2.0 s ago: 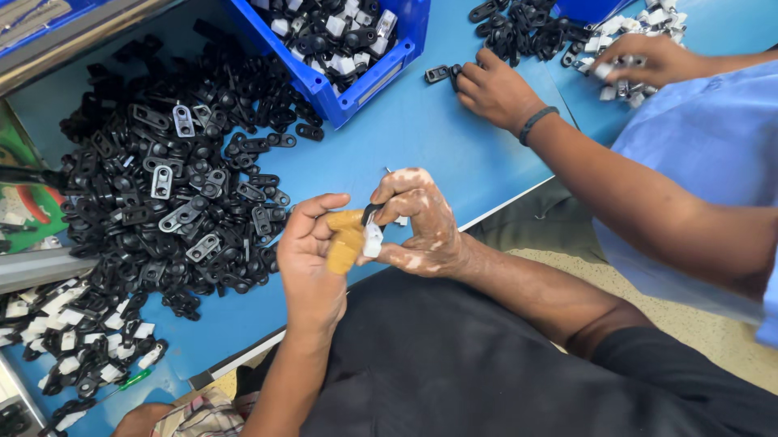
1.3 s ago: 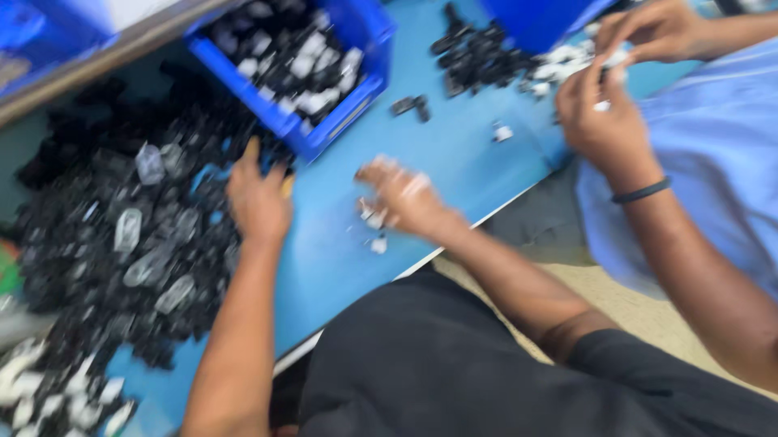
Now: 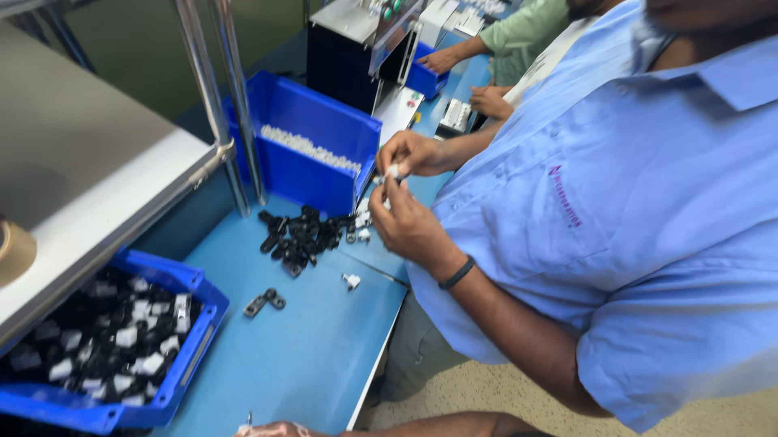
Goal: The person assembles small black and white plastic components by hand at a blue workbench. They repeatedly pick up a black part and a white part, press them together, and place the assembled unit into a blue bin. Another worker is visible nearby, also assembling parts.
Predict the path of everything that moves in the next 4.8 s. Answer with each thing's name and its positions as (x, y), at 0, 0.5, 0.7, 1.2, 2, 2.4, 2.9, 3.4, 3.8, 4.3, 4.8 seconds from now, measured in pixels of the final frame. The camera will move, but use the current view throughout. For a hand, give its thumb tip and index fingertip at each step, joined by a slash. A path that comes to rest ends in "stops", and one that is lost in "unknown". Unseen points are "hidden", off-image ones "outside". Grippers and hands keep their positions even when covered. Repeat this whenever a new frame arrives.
white plastic part: hidden hidden (227, 414) (227, 414) (227, 414) (227, 414) (227, 414) (227, 414) (227, 414) outside outside
left hand: (215, 376)/(203, 360) outside outside outside outside outside outside outside outside outside outside
right hand: (382, 207)/(384, 189) (234, 435)/(218, 427) outside outside outside outside outside outside (232, 414)/(208, 393) outside outside

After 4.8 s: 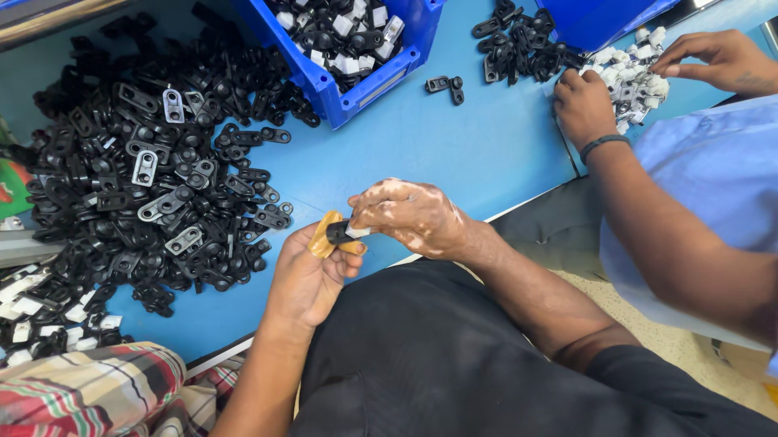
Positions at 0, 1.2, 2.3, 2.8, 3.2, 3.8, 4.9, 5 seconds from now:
black plastic part: (339, 232) (365, 217) (368, 223) (410, 236) hidden hidden hidden hidden
white plastic part: (357, 229) (388, 211) (363, 249) (402, 249) hidden hidden hidden hidden
black plastic part: hidden hidden hidden hidden hidden (327, 218) (339, 239) (324, 234)
white plastic part: hidden hidden hidden (371, 192) (374, 192) (380, 303) (349, 221) (348, 227)
left hand: (331, 225)/(347, 226) (355, 231)/(340, 204) (344, 225)/(331, 209) (329, 240)/(330, 209) (266, 173)/(258, 155) (314, 215)/(318, 202) (320, 226)/(333, 227) (318, 223)/(336, 231)
right hand: (374, 226)/(356, 220) (374, 236)/(374, 201) (362, 256)/(370, 230) (401, 255)/(387, 222) (372, 191)/(366, 163) (392, 305)/(373, 308) (353, 232)/(349, 213) (359, 231)/(348, 216)

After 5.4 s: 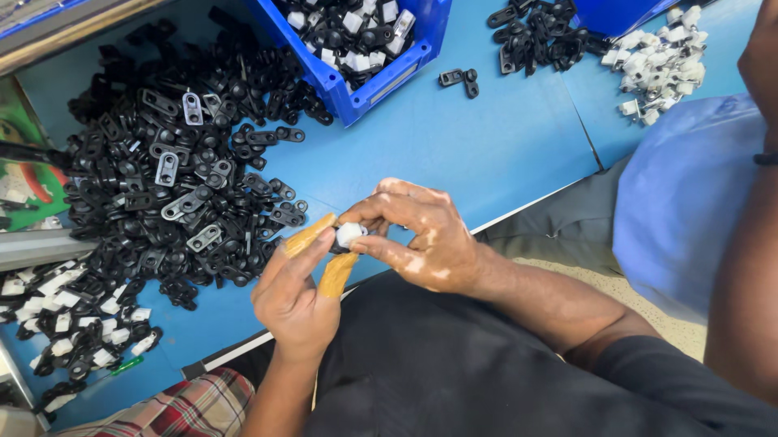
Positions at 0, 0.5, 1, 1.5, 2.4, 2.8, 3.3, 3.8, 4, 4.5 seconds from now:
black plastic part: (338, 238) (348, 226) (366, 238) (343, 222) (355, 233) hidden hidden hidden hidden hidden
white plastic part: (349, 234) (362, 224) (393, 232) (372, 230) (354, 258) (362, 55) hidden hidden hidden hidden
black plastic part: hidden hidden hidden hidden hidden hidden hidden (350, 174) (362, 212) (338, 248)
white plastic part: (355, 224) (355, 224) (355, 224) (355, 224) (355, 224) (355, 224) (367, 208) (395, 266) (383, 212) (355, 245)
left hand: (345, 256)/(325, 232) (344, 236)/(327, 215) (349, 248)/(334, 229) (327, 238)/(312, 221) (329, 248)/(321, 227) (312, 212)/(300, 188) (312, 193)/(306, 176) (357, 178)/(344, 175) (363, 222)/(362, 201) (329, 234)/(343, 236)
right hand: (359, 246)/(350, 219) (362, 249)/(366, 213) (365, 262)/(370, 242) (349, 242)/(353, 221) (336, 285)/(358, 240) (376, 154)/(397, 108) (386, 211)/(354, 204) (393, 270)/(382, 254) (385, 220)/(381, 201) (371, 241)/(356, 236)

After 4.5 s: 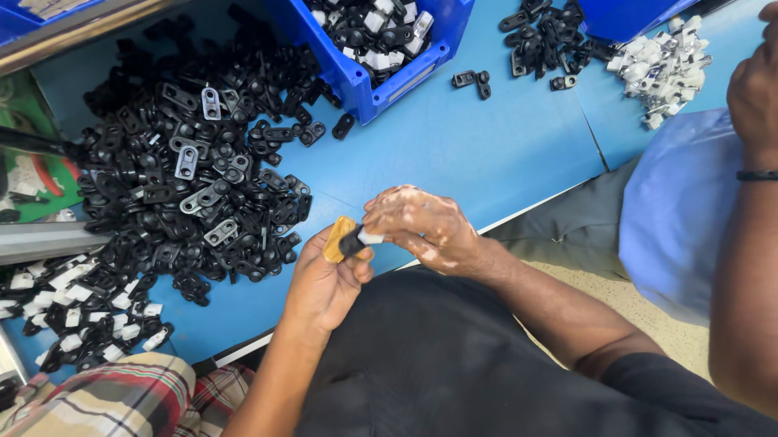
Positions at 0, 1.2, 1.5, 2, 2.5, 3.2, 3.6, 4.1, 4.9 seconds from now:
black plastic part: (351, 242) (372, 229) (361, 235) (361, 221) (380, 223) hidden hidden hidden hidden
white plastic part: (371, 235) (385, 234) (401, 239) (397, 227) (380, 253) (385, 77) hidden hidden hidden
black plastic part: hidden hidden hidden hidden hidden hidden hidden (317, 189) (367, 230)
white plastic part: hidden hidden hidden hidden hidden (399, 197) (404, 195) (387, 293) (369, 215)
left hand: (343, 227)/(357, 230) (363, 260)/(341, 220) (347, 244)/(323, 223) (338, 234)/(314, 219) (355, 246)/(341, 220) (298, 206)/(290, 192) (294, 182)/(286, 172) (300, 192)/(296, 184) (338, 223)/(349, 205)
right hand: (386, 234)/(372, 227) (384, 250)/(394, 221) (379, 249)/(374, 238) (371, 236)/(372, 214) (369, 267)/(386, 238) (396, 160)/(415, 82) (399, 206)/(399, 176) (395, 303)/(368, 289) (373, 222)/(371, 201)

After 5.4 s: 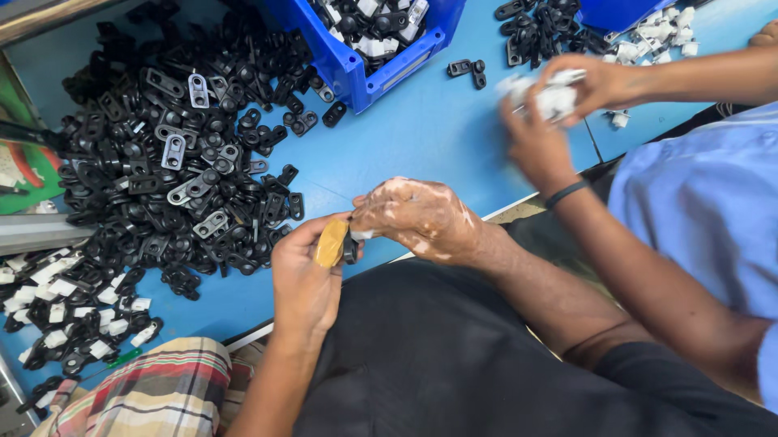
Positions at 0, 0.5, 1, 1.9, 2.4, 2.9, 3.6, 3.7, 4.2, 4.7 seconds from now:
black plastic part: (349, 245) (349, 226) (352, 236) (358, 234) (357, 227) (353, 227) (361, 220) (362, 221) (372, 216) hidden
white plastic part: (361, 233) (361, 222) (359, 230) (374, 221) (374, 226) (383, 218) (377, 236) (372, 249) (376, 235) hidden
left hand: (342, 231)/(349, 220) (353, 243)/(341, 217) (345, 224)/(336, 203) (341, 231)/(327, 220) (354, 236)/(326, 207) (336, 239)/(323, 217) (335, 228)/(327, 211) (355, 239)/(337, 211) (342, 221)/(337, 204) (323, 105)/(298, 89)
right hand: (375, 228)/(356, 223) (364, 233)/(364, 206) (364, 232)/(367, 216) (369, 240)/(373, 204) (361, 249)/(361, 214) (358, 239)/(365, 219) (364, 250)/(375, 216) (365, 266)/(375, 226) (359, 257)/(384, 212) (402, 149)/(416, 78)

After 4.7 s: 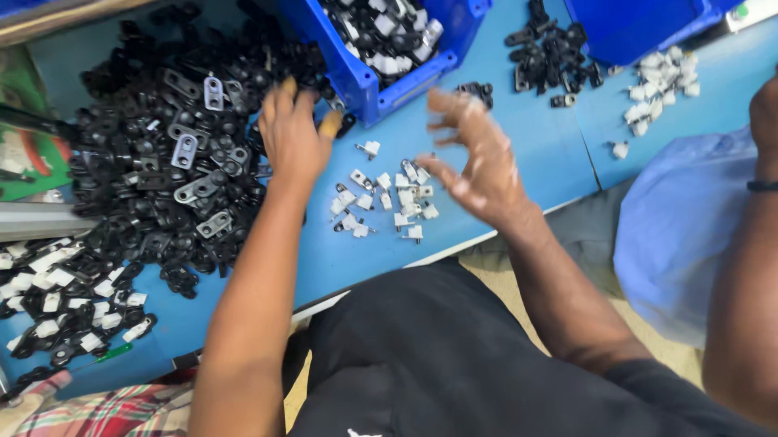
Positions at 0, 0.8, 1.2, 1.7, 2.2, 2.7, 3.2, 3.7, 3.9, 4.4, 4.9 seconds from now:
black plastic part: hidden hidden hidden hidden hidden hidden hidden (339, 242) (372, 238) (377, 241) (366, 254)
white plastic part: hidden hidden hidden hidden hidden hidden (343, 252) (385, 223) (391, 219) (377, 247) (385, 230)
left hand: (336, 113)/(313, 96) (330, 162)/(316, 108) (334, 213)/(305, 173) (284, 199)/(236, 167) (279, 221)/(265, 192) (301, 255)/(301, 237) (302, 266)/(301, 245) (331, 235)/(334, 216) (355, 237)/(368, 221) (359, 243)/(371, 233) (364, 267)/(357, 242)
right hand: (413, 164)/(434, 99) (400, 264)/(395, 251) (400, 265)/(399, 249) (416, 265)/(413, 262) (389, 266)/(383, 259) (382, 305)/(370, 297) (347, 259)/(339, 238) (385, 238)/(380, 213) (394, 232)/(397, 209) (382, 247)/(374, 243) (387, 240)/(384, 218)

